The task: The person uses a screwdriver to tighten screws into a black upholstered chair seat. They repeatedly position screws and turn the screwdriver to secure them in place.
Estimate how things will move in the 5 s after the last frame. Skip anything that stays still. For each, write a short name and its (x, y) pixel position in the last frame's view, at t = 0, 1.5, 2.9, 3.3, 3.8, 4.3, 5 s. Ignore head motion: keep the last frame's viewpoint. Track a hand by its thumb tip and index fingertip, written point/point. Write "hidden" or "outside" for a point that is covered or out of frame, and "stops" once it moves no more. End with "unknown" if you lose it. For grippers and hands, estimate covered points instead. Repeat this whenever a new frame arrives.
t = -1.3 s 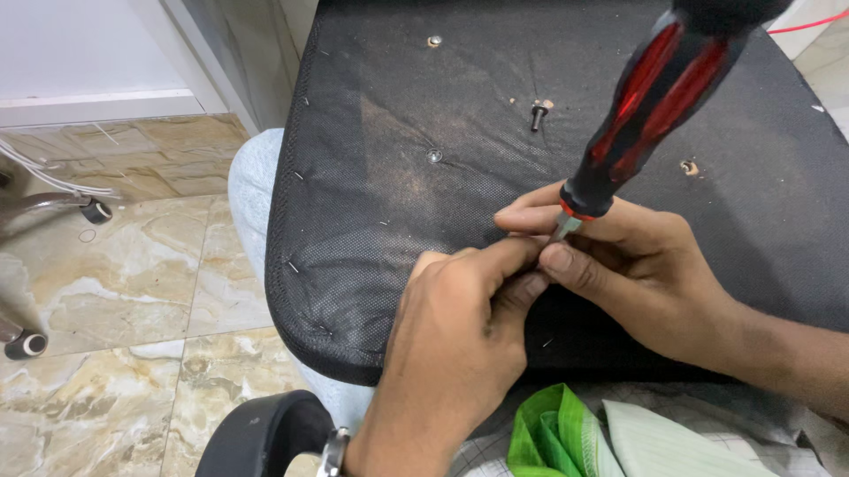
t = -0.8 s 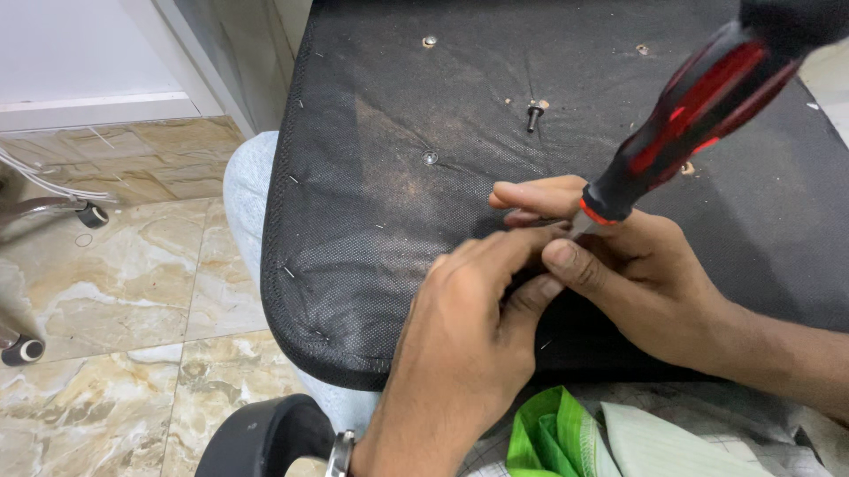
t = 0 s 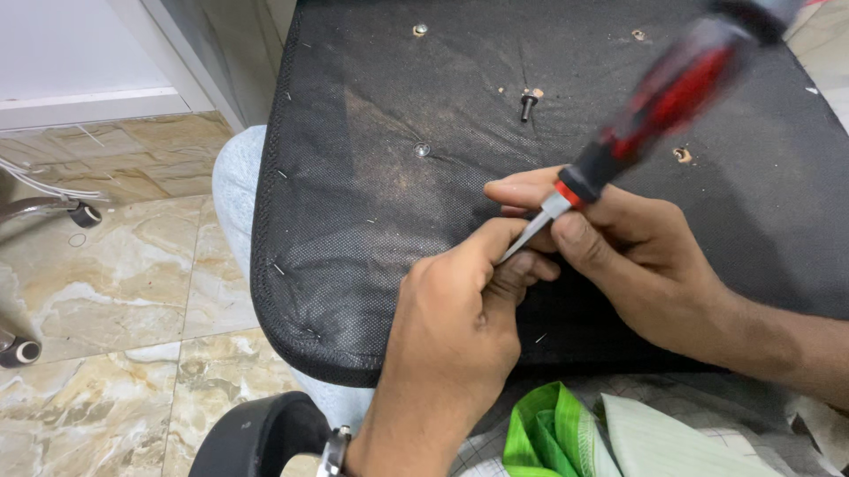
red and black screwdriver: (650, 109) (724, 123) (732, 117) (731, 134) (724, 134) (736, 127) (746, 125)
black bolt: hidden (507, 291) (509, 286) hidden hidden hidden (521, 203)
left hand: (542, 253)/(541, 256) (521, 302)/(498, 285) (518, 293)/(502, 281) (532, 297)/(498, 273) (519, 297)/(492, 282) (513, 248)/(481, 265) (390, 90)/(355, 42)
right hand: (560, 225)/(506, 195) (610, 200)/(582, 229) (621, 175)/(591, 201) (614, 170)/(585, 188) (609, 176)/(579, 195) (617, 168)/(586, 188) (629, 139)/(612, 151)

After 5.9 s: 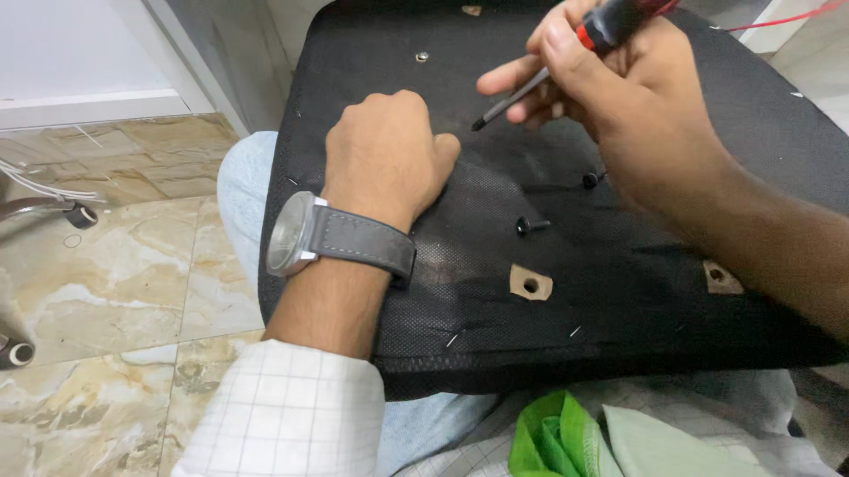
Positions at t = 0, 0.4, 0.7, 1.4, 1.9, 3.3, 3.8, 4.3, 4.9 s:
red and black screwdriver: (621, 16) (467, 24) (488, 32) (495, 37) (497, 31) (471, 61) (470, 54) (476, 35) (471, 33)
left hand: (440, 139)/(413, 139) (450, 152)/(423, 155) (457, 167)/(433, 171) (459, 165)/(436, 167) (459, 164)/(433, 170) (456, 170)/(434, 178) (463, 173)/(445, 172) (460, 158)/(452, 163) (457, 153)/(452, 135)
right hand: (558, 36)/(542, 60) (441, 23)/(430, 62) (462, 50)/(455, 66) (459, 67)/(456, 76) (457, 68)/(455, 74) (445, 148)/(456, 131) (450, 130)/(460, 120) (457, 128)/(453, 122) (459, 130)/(449, 126)

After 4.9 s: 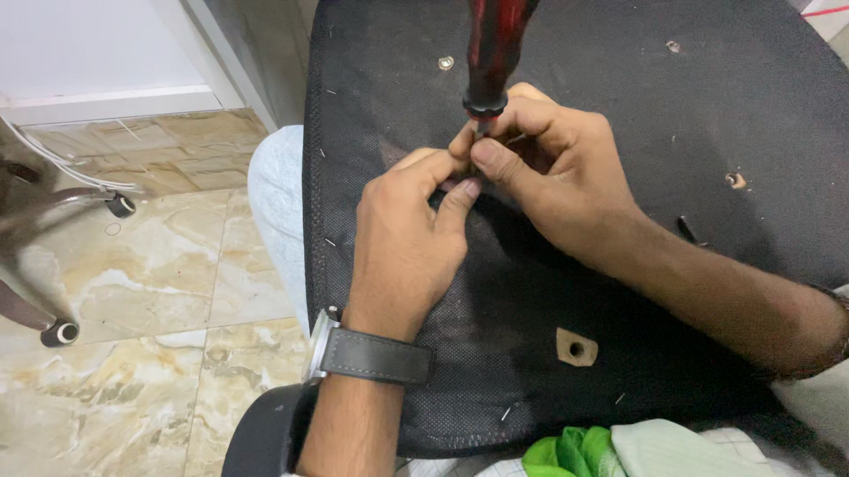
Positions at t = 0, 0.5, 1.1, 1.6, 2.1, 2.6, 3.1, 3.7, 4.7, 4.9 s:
red and black screwdriver: (494, 50) (524, 59) (477, 62) (491, 47) (477, 54) (495, 62) (507, 52) (509, 46) (501, 52) (508, 60)
left hand: (475, 181)/(469, 160) (475, 187)/(460, 182) (489, 171)/(456, 189) (478, 162)/(472, 164) (481, 164)/(457, 163) (477, 167)/(450, 177) (484, 166)/(478, 160) (482, 163)/(482, 153) (480, 162)/(483, 159) (483, 165)/(462, 174)
right hand: (477, 157)/(466, 151) (472, 154)/(479, 142) (469, 164)/(474, 147) (474, 149)/(460, 122) (470, 156)/(472, 140) (466, 161)/(468, 146) (473, 148)/(467, 126) (477, 140)/(462, 115) (518, 98)/(483, 81) (535, 94)/(473, 86)

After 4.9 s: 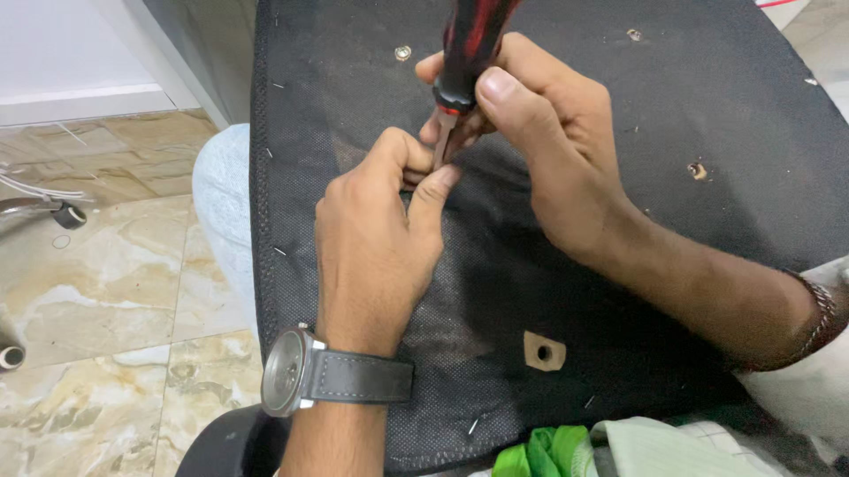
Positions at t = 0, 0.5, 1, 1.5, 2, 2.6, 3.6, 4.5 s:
red and black screwdriver: (471, 46) (379, 54) (433, 39) (459, 26) (445, 32) (462, 38) (453, 31) (431, 30)
left hand: (451, 161)/(429, 171) (447, 152)/(424, 137) (454, 158)/(426, 175) (454, 161)/(438, 169) (452, 156)/(436, 160) stops
right hand: (500, 84)/(435, 76) (422, 185)/(427, 140) (434, 150)/(436, 137) (443, 128)/(438, 125) (432, 155)/(419, 130) (452, 143)/(431, 122) (435, 149)/(442, 139) (433, 150)/(436, 128)

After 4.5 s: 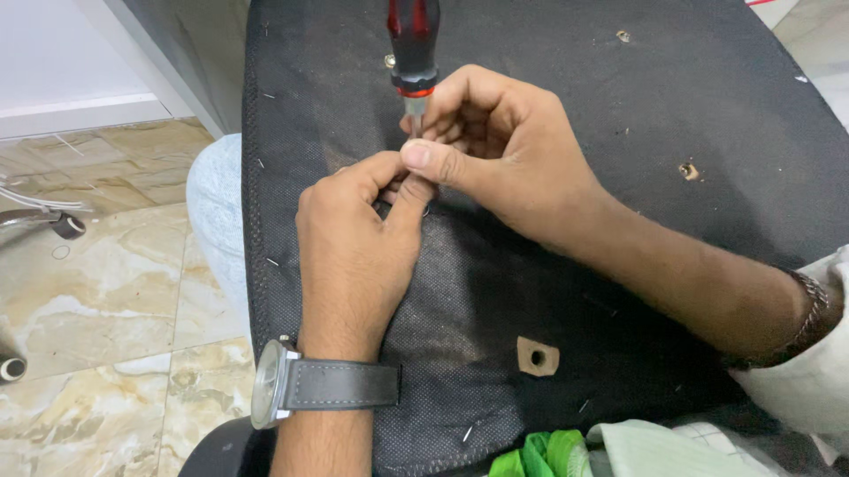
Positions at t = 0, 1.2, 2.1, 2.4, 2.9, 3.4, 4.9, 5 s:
red and black screwdriver: (414, 37) (500, 17) (465, 45) (471, 66) (457, 40) (420, 40) (431, 50) (446, 48)
left hand: (435, 164)/(421, 165) (440, 210)/(428, 195) (430, 218)/(411, 201) (429, 213)/(410, 191) (428, 214)/(414, 196) (435, 207)/(403, 200) stops
right hand: (421, 156)/(424, 134) (462, 104)/(456, 97) (436, 137)/(435, 124) (421, 176)/(418, 162) (419, 156)/(418, 145) (416, 168)/(406, 151) (417, 168)/(419, 147) (420, 169)/(420, 139)

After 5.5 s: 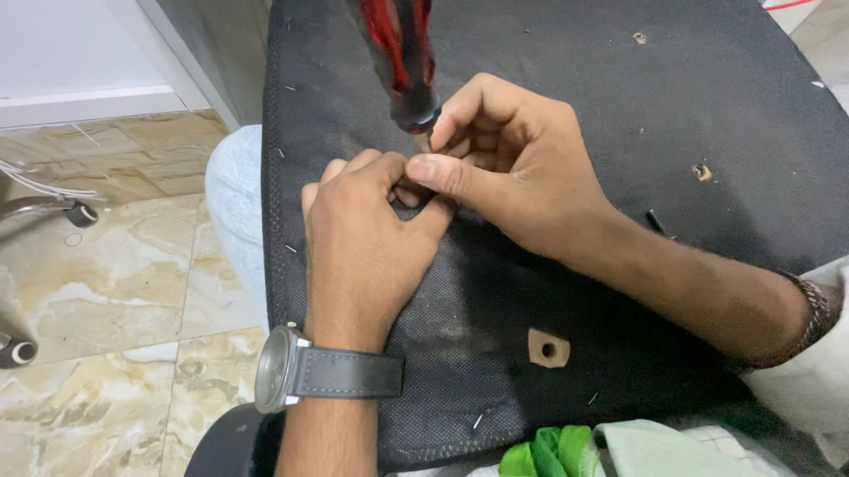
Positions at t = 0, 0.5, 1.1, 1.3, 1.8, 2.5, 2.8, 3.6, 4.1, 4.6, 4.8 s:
red and black screwdriver: (401, 60) (433, 44) (429, 34) (442, 41) (455, 43) (507, 20) (462, 36) outside outside outside outside
black bolt: hidden hidden hidden hidden (434, 204) (437, 212) (434, 199) (459, 241) stops
left hand: (449, 191)/(419, 197) (450, 195)/(424, 194) (450, 197)/(423, 194) (450, 199)/(423, 194) (457, 205)/(426, 199) (440, 226)/(442, 203) (454, 201)/(428, 200) (368, 44)/(342, 12) (391, 40)/(388, 14) (417, 86)/(401, 56) (411, 74)/(394, 73)
right hand: (433, 171)/(438, 149) (428, 164)/(424, 143) (433, 158)/(427, 139) (436, 153)/(428, 143) (445, 153)/(439, 150) (465, 123)/(460, 110) (447, 154)/(445, 137) (525, 15)/(529, 19) (518, 12)/(518, 11) (417, 1)/outside (405, 14)/outside

